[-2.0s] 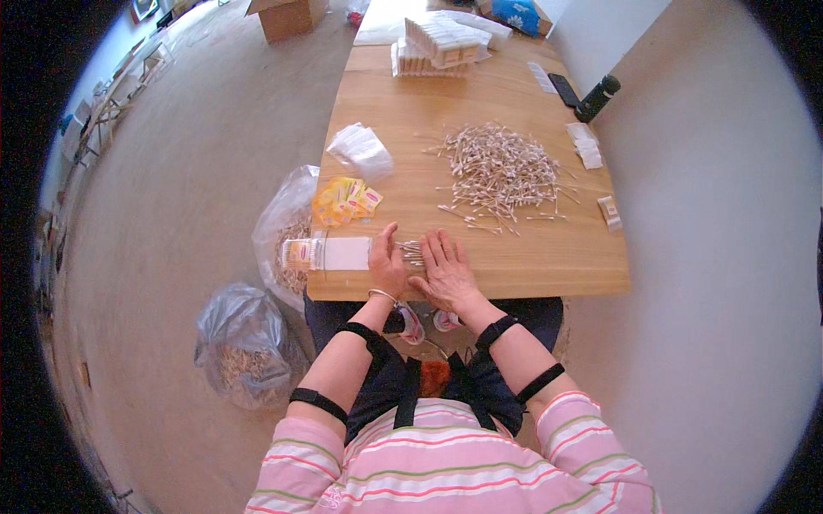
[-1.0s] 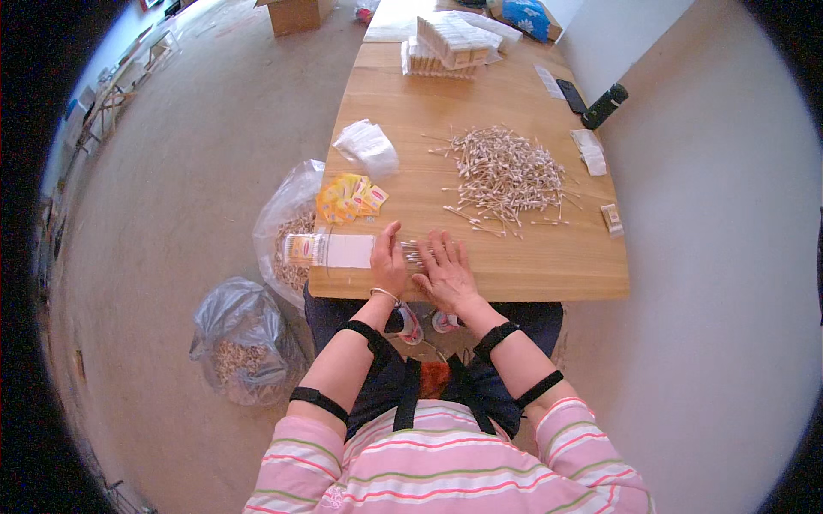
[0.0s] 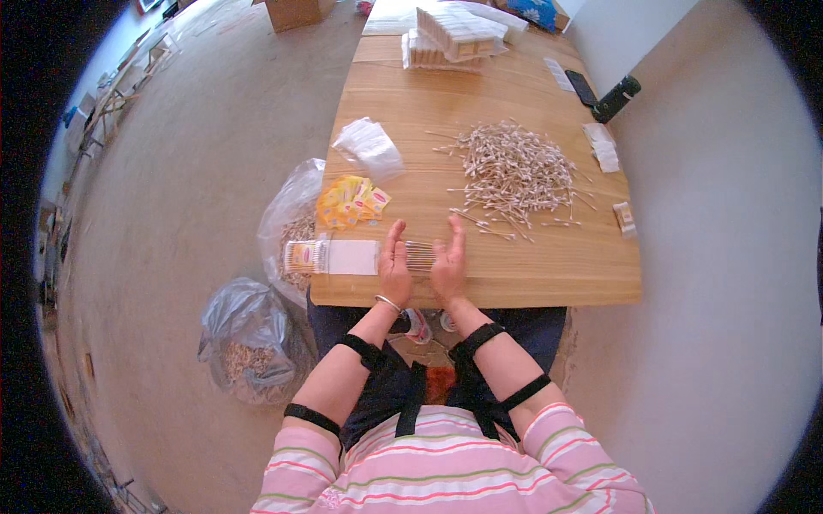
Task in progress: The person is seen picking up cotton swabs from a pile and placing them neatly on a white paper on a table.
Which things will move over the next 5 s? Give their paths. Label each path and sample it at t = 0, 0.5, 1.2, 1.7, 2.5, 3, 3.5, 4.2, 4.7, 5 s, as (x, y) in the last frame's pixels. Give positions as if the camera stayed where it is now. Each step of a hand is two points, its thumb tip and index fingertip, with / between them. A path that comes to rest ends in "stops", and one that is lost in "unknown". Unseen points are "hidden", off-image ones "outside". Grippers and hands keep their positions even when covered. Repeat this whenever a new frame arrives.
left hand: (401, 240)/(400, 221) (429, 270)/(423, 239) (396, 233)/(392, 214) (395, 233)/(396, 217) (389, 232)/(395, 217) (390, 231)/(398, 217) (390, 232)/(398, 218) (408, 251)/(410, 220) stops
right hand: (436, 245)/(449, 219) (494, 241)/(501, 233) (432, 231)/(432, 230) (452, 236)/(453, 223) (437, 238)/(436, 220) (424, 270)/(432, 228) (439, 247)/(446, 222) (435, 263)/(438, 261) (436, 261)/(439, 253) (444, 255)/(447, 251)

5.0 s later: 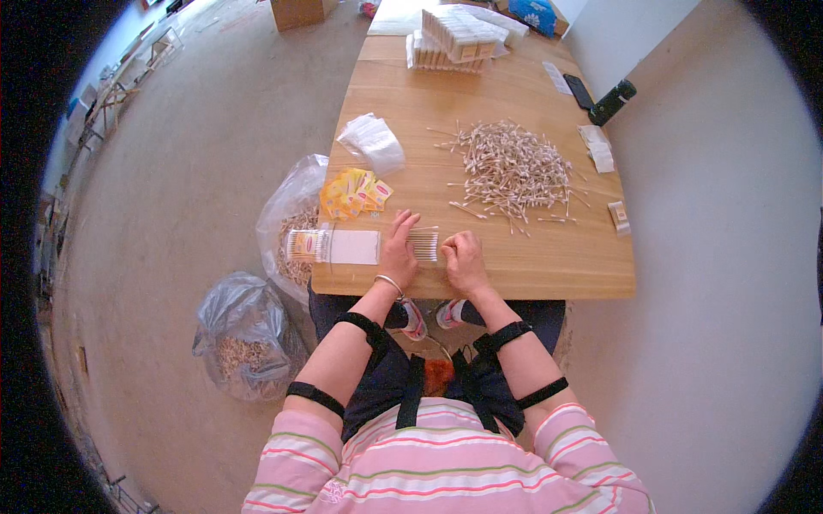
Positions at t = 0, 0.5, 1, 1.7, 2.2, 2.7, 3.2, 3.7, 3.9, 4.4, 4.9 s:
left hand: (408, 244)/(416, 215) (409, 242)/(417, 215) (407, 243)/(418, 215) (411, 243)/(421, 217) (411, 242)/(423, 217) (403, 237)/(408, 214) (391, 224)/(395, 211) (390, 223)/(396, 211) (389, 221)/(397, 211) (392, 230)/(396, 219) (415, 284)/(414, 254)
right hand: (444, 248)/(447, 244) (435, 252)/(437, 248) (445, 246)/(445, 243) (435, 250)/(439, 247) (447, 248)/(449, 247) (437, 294)/(439, 291) (427, 243)/(423, 224) (433, 233)/(432, 214) (421, 253)/(437, 222) (400, 272)/(424, 228) (410, 274)/(425, 228)

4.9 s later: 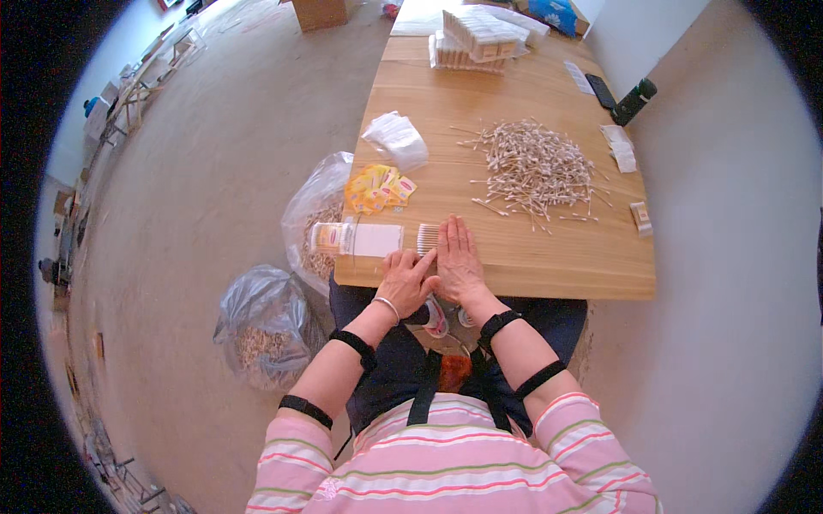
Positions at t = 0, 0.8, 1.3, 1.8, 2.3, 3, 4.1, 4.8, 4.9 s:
left hand: (436, 279)/(435, 249) (436, 275)/(431, 247) (439, 271)/(430, 242) (440, 265)/(431, 238) (440, 259)/(430, 234) (428, 258)/(430, 232) (414, 236)/(412, 219) stops
right hand: (432, 270)/(447, 224) (434, 263)/(446, 223) (435, 262)/(446, 223) (434, 265)/(447, 222) (432, 263)/(445, 223) (427, 264)/(446, 222) (419, 269)/(438, 234) stops

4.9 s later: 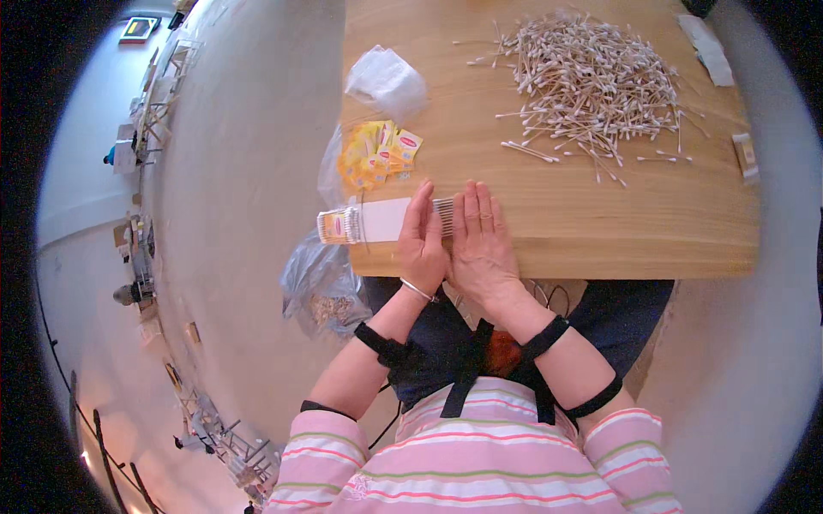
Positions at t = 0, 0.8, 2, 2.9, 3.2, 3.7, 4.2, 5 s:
left hand: (434, 214)/(426, 187) (332, 214)/(342, 200) (327, 215)/(346, 204) (362, 209)/(366, 206) (349, 214)/(357, 211) (364, 213)/(373, 213) (369, 212)/(372, 210) (360, 207)/(361, 205)

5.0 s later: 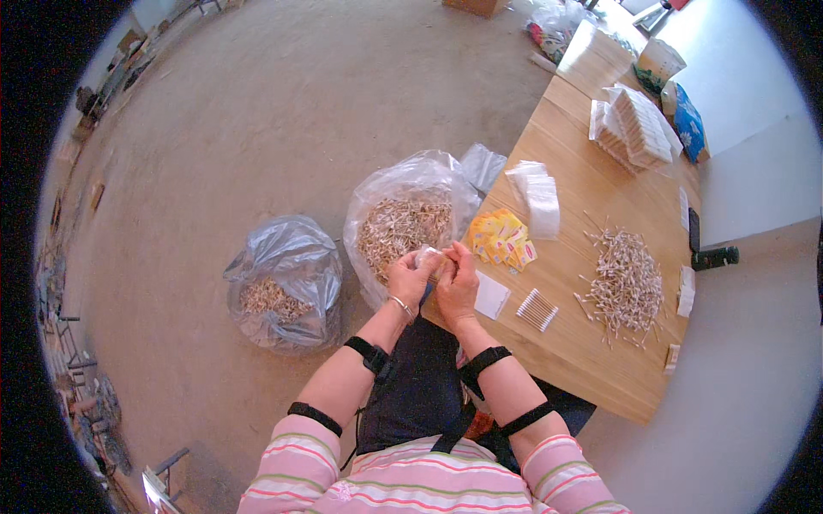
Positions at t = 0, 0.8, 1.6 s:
clear swab packet with yellow label: (431, 262) (431, 256) (416, 245)
left hand: (437, 256)/(433, 253) (444, 253)/(441, 253) (416, 230)/(413, 230)
right hand: (452, 259)/(457, 243) (449, 257)/(458, 239) (464, 278)/(477, 257)

